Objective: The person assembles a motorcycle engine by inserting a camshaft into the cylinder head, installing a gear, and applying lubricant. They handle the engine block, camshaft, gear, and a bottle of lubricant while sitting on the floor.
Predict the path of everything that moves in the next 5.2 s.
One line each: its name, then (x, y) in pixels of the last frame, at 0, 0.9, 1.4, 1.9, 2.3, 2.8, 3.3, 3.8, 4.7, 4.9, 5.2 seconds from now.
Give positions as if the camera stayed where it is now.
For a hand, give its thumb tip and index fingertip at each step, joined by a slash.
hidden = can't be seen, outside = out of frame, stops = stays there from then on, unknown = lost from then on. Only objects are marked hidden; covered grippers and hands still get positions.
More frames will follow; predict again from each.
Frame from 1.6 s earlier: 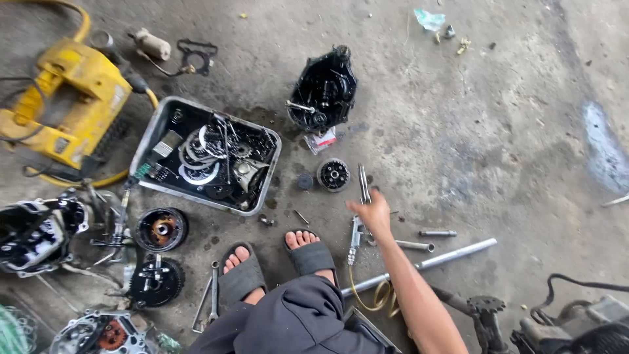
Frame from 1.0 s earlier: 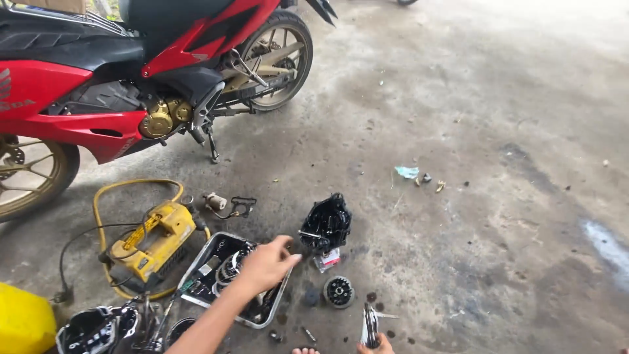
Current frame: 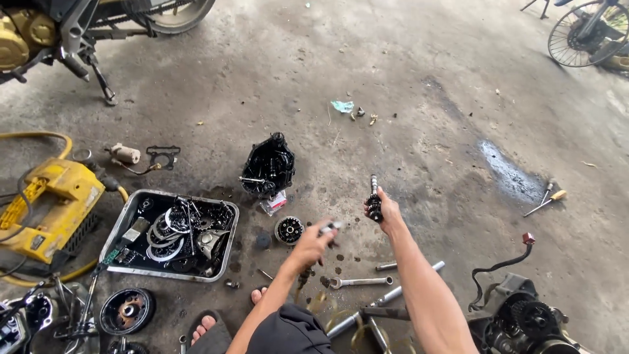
steel shaft with gear cluster: (374, 201) (354, 206) (353, 211) (350, 212) (348, 215) (353, 219) (362, 214) (364, 214) (363, 213) (362, 212) (358, 213)
air blow gun with coiled hose: (328, 230) (334, 228) (340, 224) (334, 225) (325, 219) (308, 206) (335, 225) (331, 220) (328, 221) (333, 222) (327, 214)
left hand: (337, 231)/(339, 217) (344, 228)/(338, 217) (345, 229)/(344, 221) (340, 227)/(341, 221) (329, 219)/(329, 214) (311, 204)/(311, 201) (338, 224)/(339, 218) (341, 227)/(343, 225) (336, 224)/(339, 217) (338, 222)/(341, 215) (335, 216)/(336, 208)
right hand: (377, 186)/(372, 196) (358, 191)/(353, 199) (364, 195)/(352, 202) (358, 198)/(349, 204) (351, 202)/(345, 204) (349, 208)/(344, 210) (360, 202)/(352, 209) (363, 202)/(358, 209) (366, 203)/(352, 202) (365, 203)/(354, 203) (360, 203)/(356, 201)

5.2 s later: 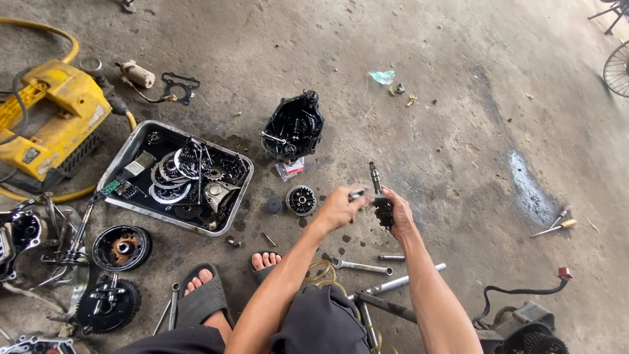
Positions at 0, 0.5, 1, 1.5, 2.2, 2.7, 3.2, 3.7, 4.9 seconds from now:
steel shaft with gear cluster: (381, 199) (385, 199) (404, 196) (550, 345) outside outside outside outside outside
air blow gun with coiled hose: (355, 194) (336, 184) (325, 203) (309, 255) stops
engine crankcase with red-plug wire: (526, 332) (526, 332) (526, 332) (526, 332) (526, 332) (526, 332) (526, 332) (526, 332) outside
left hand: (365, 199)/(365, 190) (349, 188)/(351, 185) (335, 202)/(337, 198) (291, 225)/(287, 221) (280, 233)/(287, 231) (282, 236)/(287, 235) (280, 238)/(284, 236) (283, 239)/(287, 236) (553, 350)/(547, 345)
right hand: (387, 190)/(382, 186) (390, 188)/(380, 186) (412, 187)/(397, 183) (541, 331)/(522, 312) outside outside outside outside outside

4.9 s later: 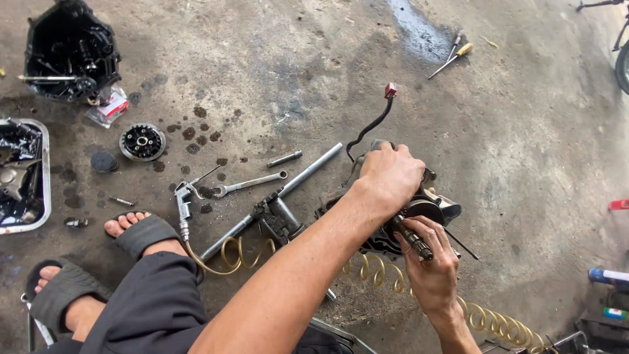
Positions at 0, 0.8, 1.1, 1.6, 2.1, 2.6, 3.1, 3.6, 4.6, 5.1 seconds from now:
engine crankcase with red-plug wire: (393, 216) (382, 206) (381, 204) (380, 206) (388, 212) (378, 204) stops
left hand: (413, 178)/(413, 176) (415, 181)/(421, 182) (417, 179)/(421, 181) (415, 178)/(420, 183) (424, 166)/(406, 156) (387, 153)/(383, 162) (391, 156)/(376, 157) (391, 157)/(376, 160) stops
right hand: (397, 237)/(405, 221) (396, 237)/(404, 220) (397, 235)/(408, 221) (397, 237)/(405, 220) (398, 234)/(406, 222) (404, 263)/(425, 217) (375, 205)/(386, 163) (371, 202)/(388, 168) (373, 199)/(396, 168) (375, 206)/(390, 170)

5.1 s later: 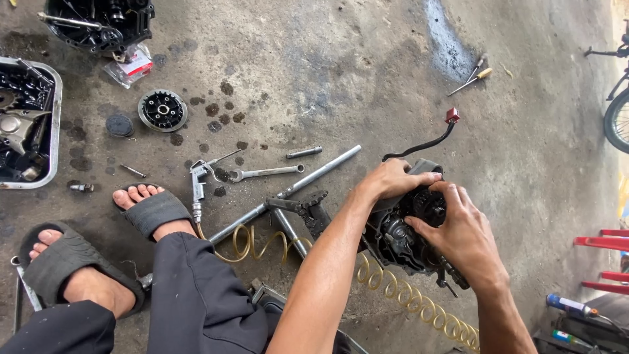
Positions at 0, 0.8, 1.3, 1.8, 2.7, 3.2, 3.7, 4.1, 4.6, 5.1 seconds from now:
steel shaft with gear cluster: (447, 265) (427, 253) (435, 251) (440, 261) (378, 260) stops
left hand: (443, 179)/(417, 179) (442, 178)/(415, 191) (441, 179)/(418, 190) (441, 180)/(415, 191) (441, 179)/(423, 183) (439, 182)/(422, 182) (444, 182)/(414, 175) (442, 181)/(414, 174) (436, 182)/(410, 172) (435, 183)/(407, 170)
right hand: (410, 222)/(430, 190) (424, 274)/(439, 251) (439, 273)/(450, 249) (431, 281)/(444, 254) (395, 261)/(427, 231) (398, 267)/(426, 231) (402, 214)/(436, 180) (409, 209)/(432, 181) stops

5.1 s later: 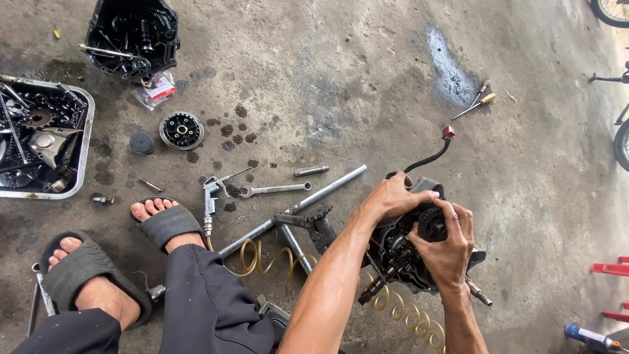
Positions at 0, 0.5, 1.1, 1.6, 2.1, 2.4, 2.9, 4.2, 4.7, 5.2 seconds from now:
large black gear: (432, 223) (431, 224) (433, 224) (428, 222) (428, 224) (429, 225) (428, 227) (431, 220) (432, 214) (433, 210)
left hand: (438, 198)/(412, 187) (436, 195)/(412, 193) (437, 194)/(411, 190) (448, 197)/(420, 200) (450, 196)/(420, 190) (447, 195)/(421, 193) (448, 197)/(420, 194) (390, 115)/(359, 107) outside (74, 206)/(54, 169)
right hand: (416, 226)/(436, 199) (415, 226)/(434, 200) (415, 227)/(437, 200) (411, 220)/(440, 200) (410, 221)/(439, 200) (411, 221)/(438, 201) (410, 222)/(438, 202) (431, 228)/(439, 218) unknown

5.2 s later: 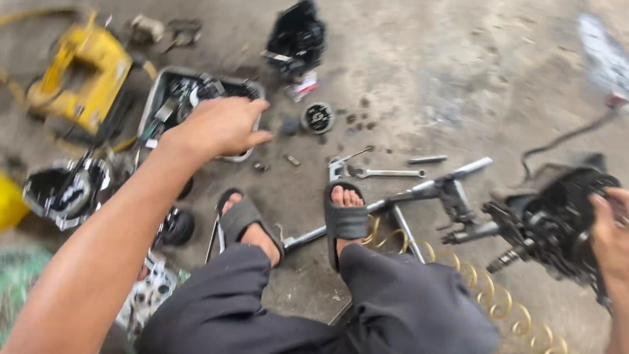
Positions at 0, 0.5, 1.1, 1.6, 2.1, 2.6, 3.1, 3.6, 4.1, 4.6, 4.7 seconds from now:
large black gear: (590, 202) (572, 204) (553, 191) (580, 197) (583, 203) (598, 218) (598, 214) (597, 221) (597, 218) (595, 216) (590, 207)
silver combination wrench: (388, 173) (388, 173) (388, 173) (388, 173) (401, 175) (469, 156) (503, 178) (501, 152) (506, 158) (500, 157) (500, 150)
left hand: (269, 143)/(259, 119) (338, 146)/(332, 136) (350, 215)/(356, 176) (352, 179)/(355, 165) (376, 184)/(393, 176) (449, 168)/(468, 174) (498, 181)/(516, 195) (503, 155)/(508, 167) (521, 157)/(518, 170) (513, 148)/(519, 165) (512, 145)/(520, 159)
right hand: (594, 202)/(600, 198) (583, 202)/(588, 199) (555, 192)/(563, 190) (581, 203)/(590, 198) (567, 227)/(620, 191) (558, 240)/(620, 203) (572, 219)/(608, 201) (577, 227)/(610, 204) (570, 227)/(611, 203) (568, 225)/(611, 203) (563, 217)/(606, 194)

